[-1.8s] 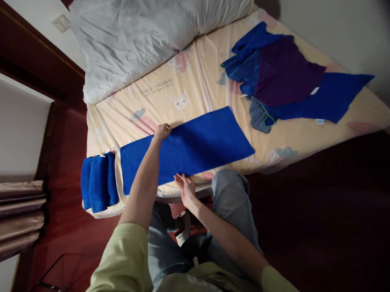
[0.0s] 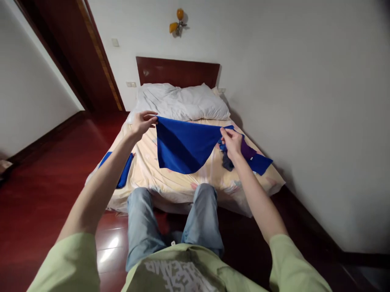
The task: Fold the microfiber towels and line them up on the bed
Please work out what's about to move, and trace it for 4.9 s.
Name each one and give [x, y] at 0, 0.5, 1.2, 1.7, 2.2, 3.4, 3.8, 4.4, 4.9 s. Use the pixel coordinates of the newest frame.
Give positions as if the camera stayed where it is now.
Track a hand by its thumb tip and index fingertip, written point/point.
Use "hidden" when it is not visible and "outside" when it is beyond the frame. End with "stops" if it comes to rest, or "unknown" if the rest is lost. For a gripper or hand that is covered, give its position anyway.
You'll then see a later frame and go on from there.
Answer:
blue microfiber towel: [186, 144] [184, 144] [185, 175] [180, 166] [173, 149] [175, 169] stops
left hand: [160, 118]/[158, 116] [150, 123]/[148, 120] [138, 158]/[137, 157] [152, 143]/[148, 143] [153, 164]/[153, 160] [154, 187]/[154, 187] [155, 184]/[154, 185] [155, 186]/[154, 187] [159, 181]/[159, 177]
right hand: [221, 128]/[221, 135] [220, 121]/[225, 124] [224, 157]/[227, 154] [200, 139]/[206, 139] [194, 164]/[196, 159] [196, 185]/[196, 180] [194, 182]/[195, 178] [196, 185]/[195, 179] [194, 178]/[194, 172]

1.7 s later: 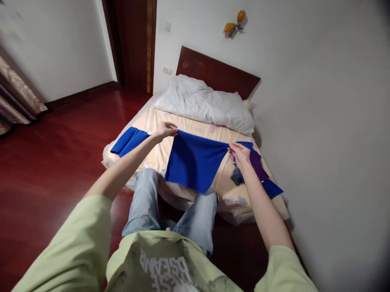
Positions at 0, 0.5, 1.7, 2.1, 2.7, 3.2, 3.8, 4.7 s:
blue microfiber towel: [195, 161] [192, 142] [185, 162] stops
left hand: [182, 130]/[178, 128] [172, 149]/[172, 146] [163, 171]/[163, 171] [164, 168]/[163, 169] [164, 170]/[162, 170] [169, 167]/[169, 164] [180, 170]/[178, 162] [185, 166]/[183, 158]
right hand: [228, 142]/[232, 144] [209, 163]/[213, 160] [201, 184]/[202, 179] [200, 181]/[201, 177] [200, 184]/[201, 178] [201, 176]/[203, 171] [190, 161]/[192, 156] [193, 164]/[195, 158]

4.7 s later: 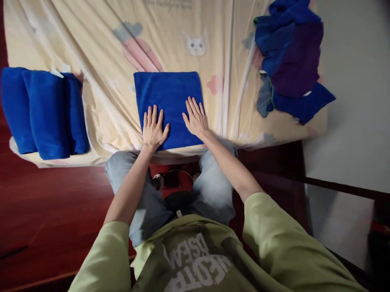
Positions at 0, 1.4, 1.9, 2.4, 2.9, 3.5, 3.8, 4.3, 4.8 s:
left hand: [171, 124]/[164, 109] [143, 151]/[150, 146] [142, 147]/[149, 139] [139, 144]/[144, 138] [139, 141]/[143, 136] stops
right hand: [184, 113]/[185, 98] [204, 144]/[199, 137] [208, 139]/[199, 136] [212, 134]/[207, 131] [210, 130]/[207, 127] [206, 128]/[205, 125] stops

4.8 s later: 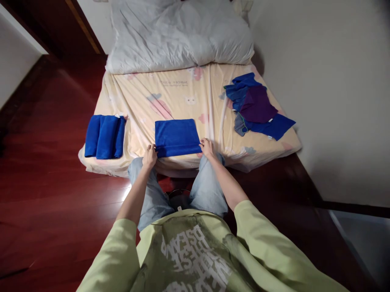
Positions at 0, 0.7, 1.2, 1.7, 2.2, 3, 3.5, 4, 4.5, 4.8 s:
blue microfiber towel: [177, 138] [177, 137] [176, 137] [176, 141] [175, 143] [175, 143] [175, 142] [175, 143] [175, 144] [175, 147]

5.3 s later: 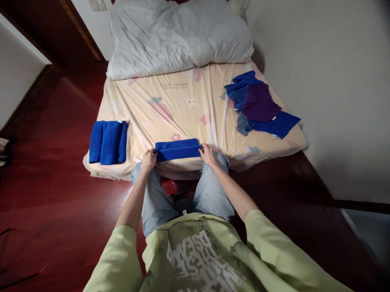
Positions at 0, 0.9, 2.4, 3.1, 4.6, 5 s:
blue microfiber towel: [178, 149] [177, 148] [178, 145] [148, 141] [94, 145] [94, 145]
left hand: [156, 153]/[157, 150] [158, 160]/[164, 150] [165, 152]/[166, 148] [132, 164]/[137, 157] [155, 174]/[142, 165] [156, 170]/[143, 162]
right hand: [200, 150]/[198, 145] [199, 155]/[192, 147] [193, 151]/[189, 147] [169, 127]/[164, 127] [213, 144]/[210, 139] [242, 124]/[241, 120]

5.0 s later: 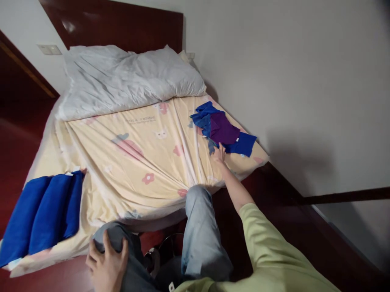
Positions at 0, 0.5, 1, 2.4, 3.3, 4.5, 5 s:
purple microfiber towel: [224, 129] [225, 130] [212, 150] [190, 214] [175, 214] [107, 265] [32, 288]
left hand: [123, 238]/[104, 231] [121, 238]/[106, 231] [118, 248]/[105, 238] [174, 272]/[184, 252] outside/[128, 254] unknown
right hand: [214, 153]/[213, 148] [220, 146]/[218, 143] [216, 149]/[212, 147] outside [138, 288]/outside [177, 221]/[162, 222] [205, 191]/[203, 190]

